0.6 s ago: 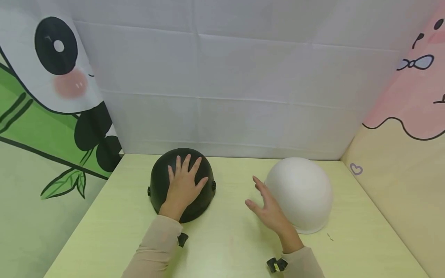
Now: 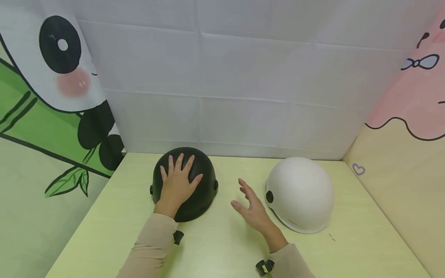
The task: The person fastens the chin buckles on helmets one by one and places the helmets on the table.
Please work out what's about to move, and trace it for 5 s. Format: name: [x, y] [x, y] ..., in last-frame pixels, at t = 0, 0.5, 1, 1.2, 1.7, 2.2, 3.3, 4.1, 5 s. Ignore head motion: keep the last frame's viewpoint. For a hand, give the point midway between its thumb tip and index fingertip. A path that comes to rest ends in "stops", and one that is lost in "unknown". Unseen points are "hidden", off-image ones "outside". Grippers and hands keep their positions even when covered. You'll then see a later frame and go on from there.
black helmet: [184, 185] [184, 185] [184, 185] [184, 185] [184, 185] hidden [184, 184] [187, 182] [192, 178]
right hand: [229, 190] [218, 189] unknown

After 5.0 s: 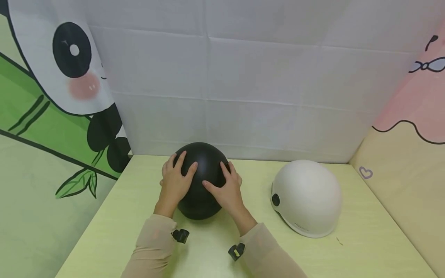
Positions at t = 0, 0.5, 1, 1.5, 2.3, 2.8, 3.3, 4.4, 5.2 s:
left hand: [185, 157] [185, 154] [197, 148] unknown
right hand: [206, 170] [207, 166] [207, 167] [206, 166] [201, 162] [208, 168] [204, 175] [201, 176] [196, 180]

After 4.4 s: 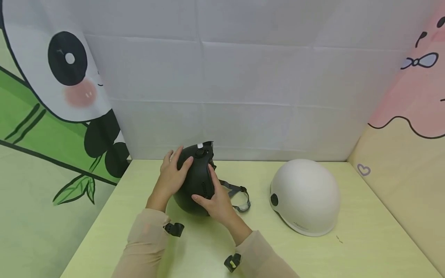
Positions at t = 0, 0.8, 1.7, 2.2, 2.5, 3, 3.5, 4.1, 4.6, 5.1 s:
black helmet: [195, 179] [195, 180] [198, 181] [196, 181] [194, 182] [194, 183] [192, 184] [188, 186] [186, 187] [184, 190]
left hand: [181, 152] [189, 154] [167, 167] [158, 172] [153, 176] [151, 178] [149, 180] [145, 181] [142, 182] [137, 183]
right hand: [196, 179] [191, 183] [177, 197] [175, 203] [170, 209] [171, 208] [181, 206] [203, 198] [219, 196] [222, 199]

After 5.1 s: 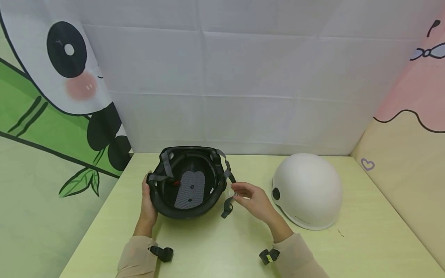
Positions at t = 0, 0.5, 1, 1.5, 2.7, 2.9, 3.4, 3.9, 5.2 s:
left hand: [142, 176] [139, 175] [144, 168] [157, 169] [166, 175] [167, 175] [167, 177] [167, 182] [165, 177]
right hand: [227, 191] [226, 194] [226, 197] [224, 199] [221, 202] [219, 204] [221, 210] unknown

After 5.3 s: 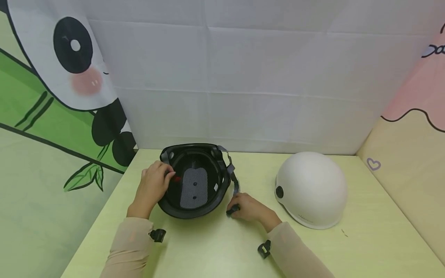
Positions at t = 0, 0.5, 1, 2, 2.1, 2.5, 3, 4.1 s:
left hand: [168, 173] [168, 169] [169, 168] [169, 163] [168, 162] [165, 160] [170, 163] [171, 169]
right hand: [224, 213] [223, 209] [224, 208] [227, 201] [227, 200] [228, 197] [226, 192] [226, 183]

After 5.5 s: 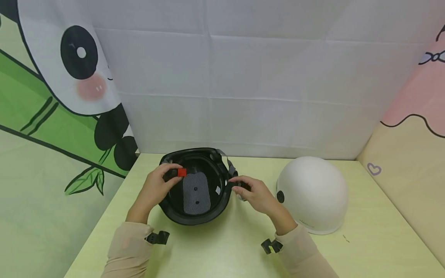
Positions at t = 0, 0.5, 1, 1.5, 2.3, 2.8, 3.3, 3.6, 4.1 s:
left hand: [176, 173] [178, 172] [181, 172] [181, 173] stops
right hand: [224, 184] [219, 184] [209, 180] [200, 176] [191, 173] [191, 170] [190, 171] [190, 173] [195, 173]

